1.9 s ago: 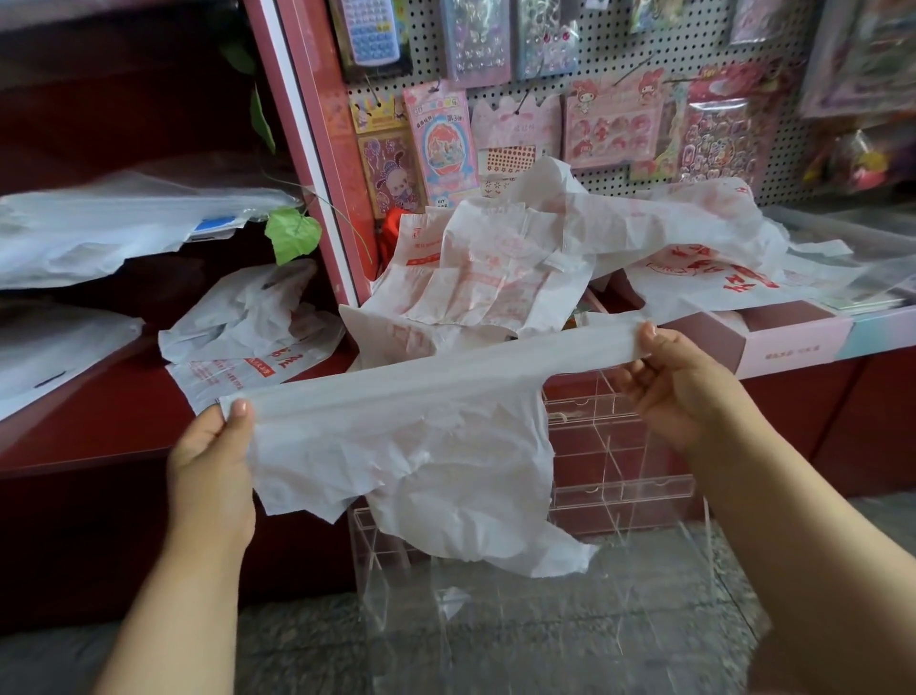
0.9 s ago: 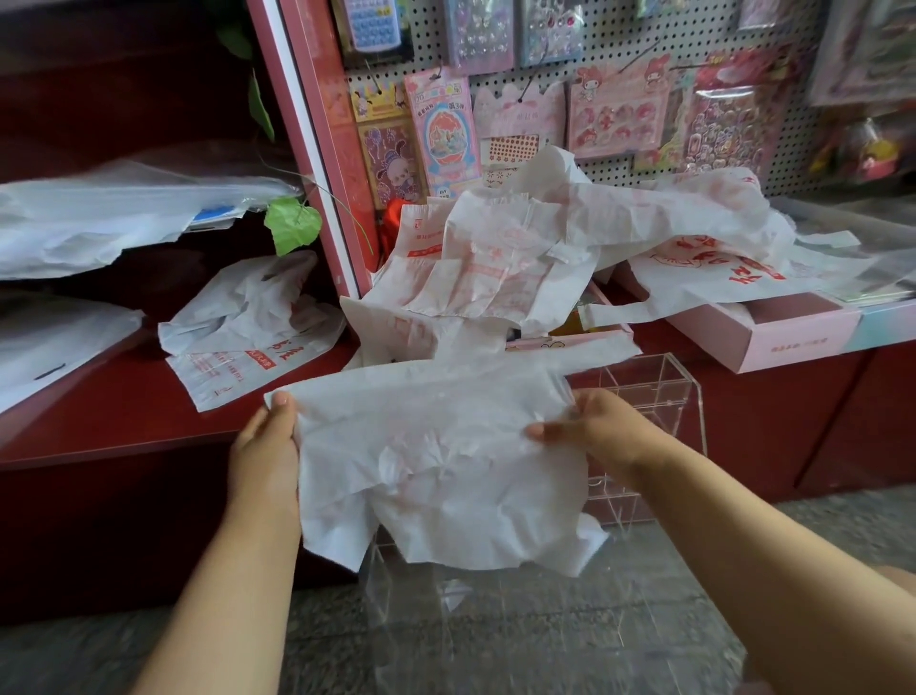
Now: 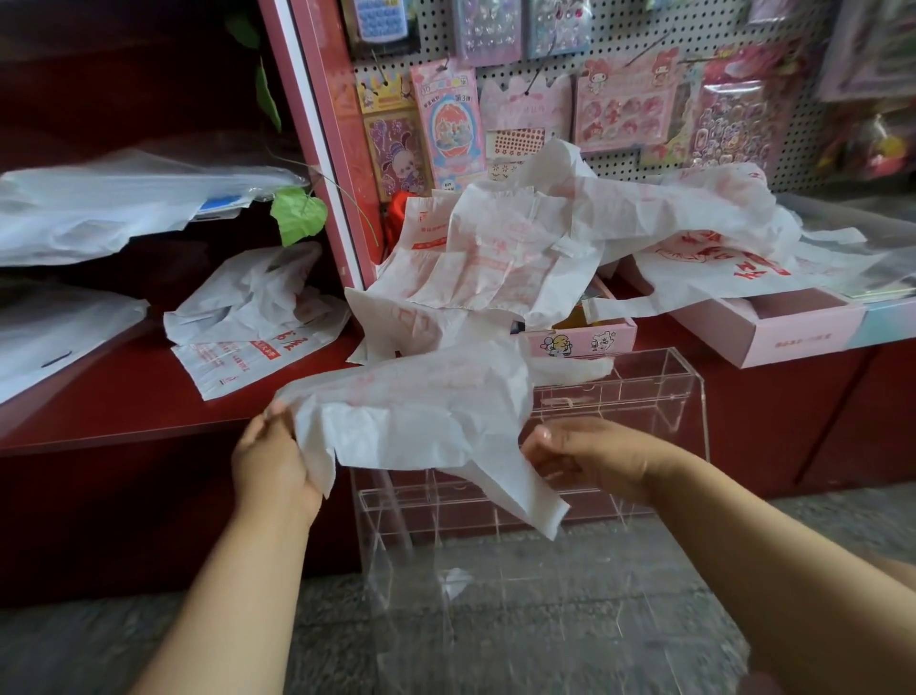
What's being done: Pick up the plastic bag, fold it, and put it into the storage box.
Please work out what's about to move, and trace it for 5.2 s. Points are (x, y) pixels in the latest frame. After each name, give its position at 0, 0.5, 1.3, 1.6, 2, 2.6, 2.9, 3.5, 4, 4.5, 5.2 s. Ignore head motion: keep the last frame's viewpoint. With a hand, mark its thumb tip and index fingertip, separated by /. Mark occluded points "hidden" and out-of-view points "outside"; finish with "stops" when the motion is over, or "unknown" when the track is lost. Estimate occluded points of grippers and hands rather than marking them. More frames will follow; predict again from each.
white plastic bag with faint red print: (418, 413) (406, 425) (408, 421) (415, 439) (406, 439) (445, 458) (447, 443) (457, 425) (456, 422) (444, 412) (443, 424)
left hand: (294, 399)/(292, 388) (271, 409)/(278, 403) (256, 391)/(278, 398) (269, 394)/(283, 390) (277, 386)/(297, 378) (310, 391)/(324, 394) (322, 400)/(332, 396) (322, 399)/(318, 387) (313, 387)/(321, 371) (304, 339)/(303, 342) (455, 294)/(443, 278)
right hand: (523, 440)/(521, 461) (499, 542)/(500, 536) (582, 443)/(600, 452) (553, 489)/(555, 488) (488, 462)/(479, 461) (558, 380)/(541, 385) (573, 357)/(554, 371) (584, 348)/(575, 368) (573, 360)/(567, 368) (565, 378)/(569, 389) (487, 446)/(512, 458)

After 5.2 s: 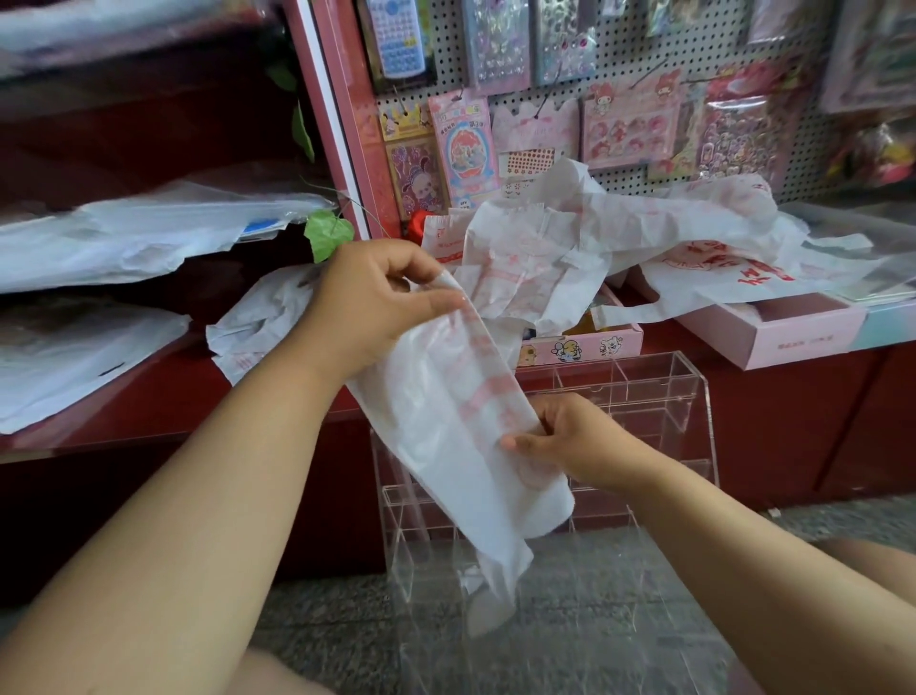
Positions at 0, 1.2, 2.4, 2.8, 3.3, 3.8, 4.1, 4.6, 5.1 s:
white plastic bag with faint red print: (458, 416) (451, 417) (446, 425) (476, 439) (495, 421) (452, 371) (437, 360) (471, 387) (498, 393)
left hand: (466, 300)/(456, 286) (349, 408)/(329, 403) (350, 377)/(346, 376) (457, 351)/(454, 333) (479, 367)/(485, 372) (422, 322)/(433, 322) (410, 317)/(416, 316) (442, 348)/(457, 340) (487, 397)/(498, 402)
right hand: (498, 438)/(521, 450) (561, 394)/(581, 395) (541, 439)/(542, 450) (481, 472)/(484, 467) (490, 435)/(488, 433) (493, 434)/(520, 432) (503, 496)/(522, 497) (508, 409)/(525, 417) (509, 397)/(514, 418)

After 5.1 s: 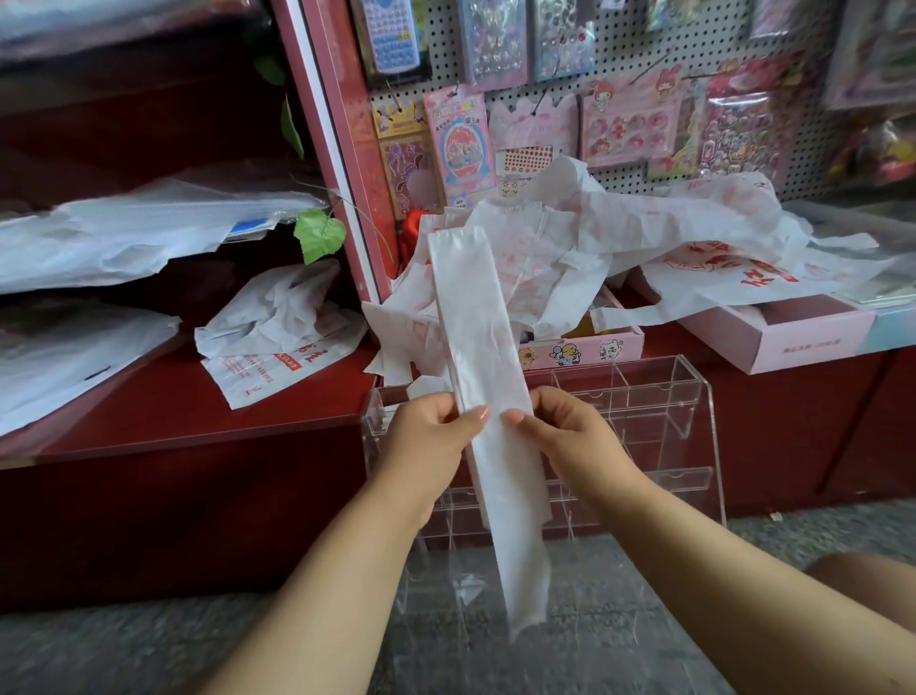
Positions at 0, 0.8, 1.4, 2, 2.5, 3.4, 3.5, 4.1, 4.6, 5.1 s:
white plastic bag with faint red print: (494, 401) (514, 448) (524, 461) (509, 456) (509, 462) (520, 441) (520, 441) (464, 435) (464, 415) (474, 421)
left hand: (483, 405)/(494, 410) (479, 383)/(482, 385) (492, 373)/(508, 364) (468, 364)/(491, 372) (485, 399)/(501, 385) (516, 441)/(518, 412) (512, 456)/(521, 416) (449, 435)/(458, 424) (458, 442)/(465, 429) (471, 450)/(461, 428)
right hand: (506, 405)/(512, 427) (521, 372)/(522, 403) (531, 379)/(545, 406) (512, 395)/(525, 413) (522, 390)/(526, 405) (507, 402)/(495, 397) (505, 401)/(500, 394) (483, 488)/(492, 481) (506, 484)/(477, 483) (488, 468)/(492, 417)

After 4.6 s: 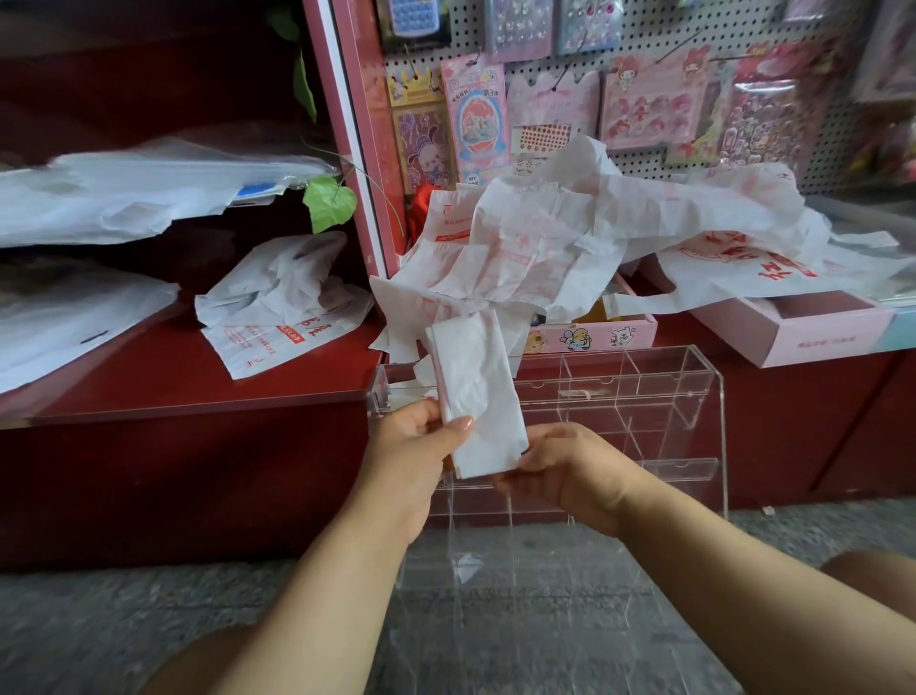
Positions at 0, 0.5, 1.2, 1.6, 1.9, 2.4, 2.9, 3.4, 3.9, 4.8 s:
white plastic bag with faint red print: (477, 394) (486, 401) (487, 410) (502, 405) (504, 409) (521, 445) (507, 481) (490, 397) (505, 331) (474, 397)
left hand: (470, 421)/(477, 408) (482, 430)/(473, 407) (484, 439)/(489, 427) (502, 420)/(498, 415) (489, 432)/(487, 443) (519, 471)/(498, 486) (489, 461)/(489, 453) (477, 366)/(476, 371) (443, 300)/(465, 361) (469, 366)/(462, 365)
right hand: (518, 465)/(486, 463) (499, 449)/(504, 398) (497, 435)/(499, 441) (510, 430)/(503, 424) (512, 409)/(504, 420) (519, 421)/(526, 405) (506, 444)/(512, 447) (501, 373)/(512, 377) (518, 307)/(525, 311) (474, 368)/(481, 368)

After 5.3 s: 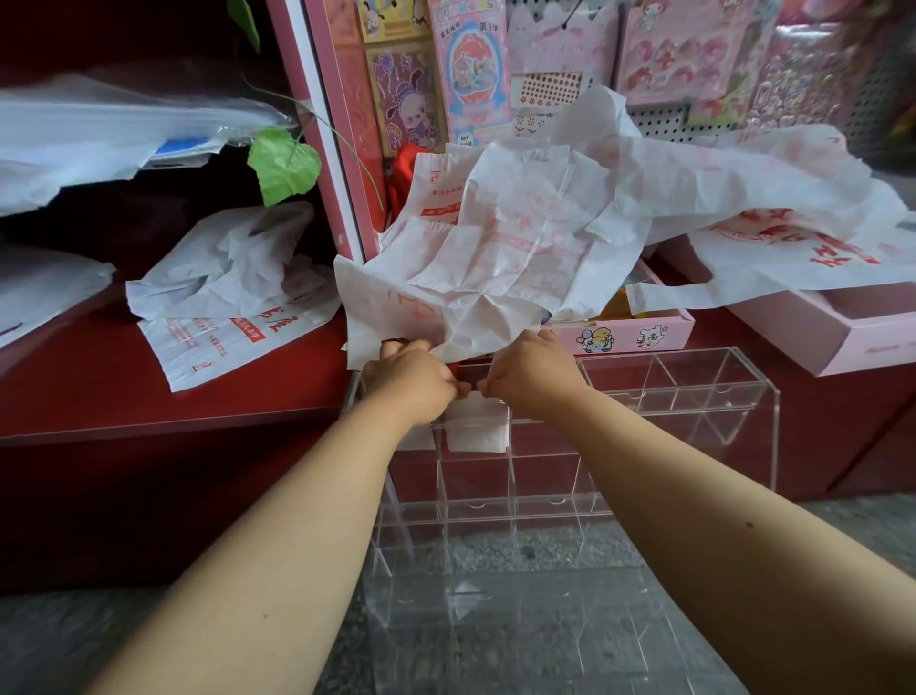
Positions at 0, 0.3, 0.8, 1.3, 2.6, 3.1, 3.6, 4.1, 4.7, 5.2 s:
crumpled white plastic bag with red logo: (222, 265) (222, 265) (222, 265) (222, 265) (211, 254) (184, 310) (414, 313) (518, 394) (523, 398) (537, 447)
left hand: (471, 380)/(449, 364) (459, 361)/(459, 369) (322, 344)/(306, 321) (243, 327)/(219, 312) (193, 298)/(207, 282) (227, 375)/(251, 351) (421, 435)/(450, 432) (456, 383)/(471, 385) (317, 331)/(377, 320) (459, 342)/(499, 380)
right hand: (473, 378)/(485, 380) (479, 366)/(495, 383) (395, 354)/(398, 378) (314, 361)/(331, 379) (295, 369)/(313, 381) (331, 297)/(349, 270) (587, 268)/(532, 303) (654, 313)/(612, 347) (698, 334)/(651, 364) (671, 348)/(636, 378)

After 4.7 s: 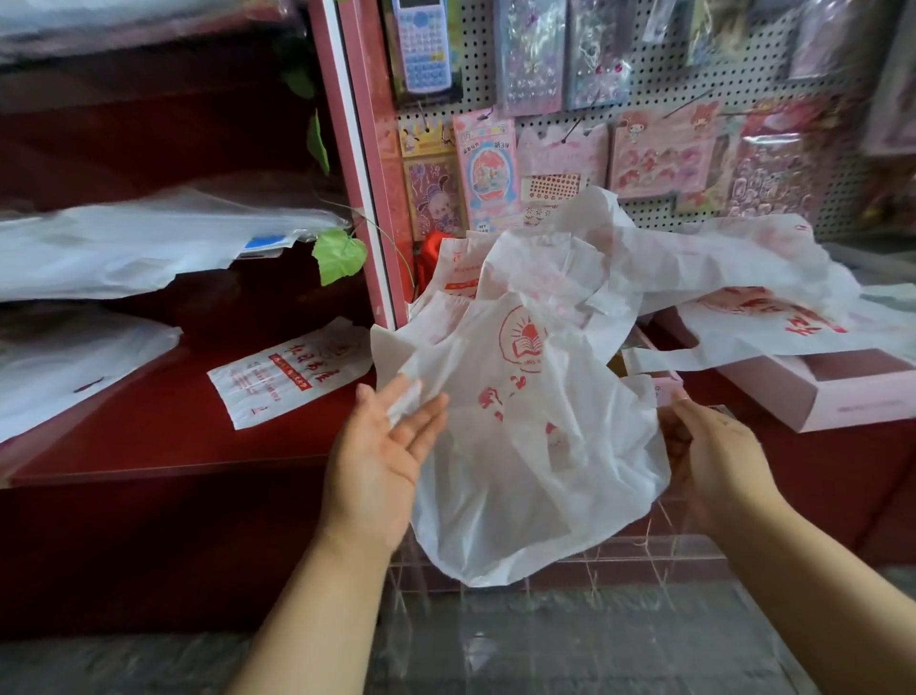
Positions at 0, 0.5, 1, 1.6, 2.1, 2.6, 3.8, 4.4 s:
crumpled white plastic bag with red logo: (530, 444) (538, 483) (540, 479) (512, 495) (467, 483) (507, 567) (517, 616) (526, 617)
left hand: (366, 385)/(410, 377) (475, 393)/(506, 426) (440, 390)/(518, 445) (420, 489)/(411, 460) (283, 422)/(292, 431) (225, 433)/(242, 429) (500, 514)/(497, 474) (532, 483)/(515, 482)
right hand: (672, 391)/(636, 416) (653, 403)/(624, 428) (655, 398)/(631, 420) (647, 404)/(615, 411) (614, 454)/(620, 450) (607, 453)/(624, 464) (567, 506)/(578, 504) (539, 505)/(586, 499)

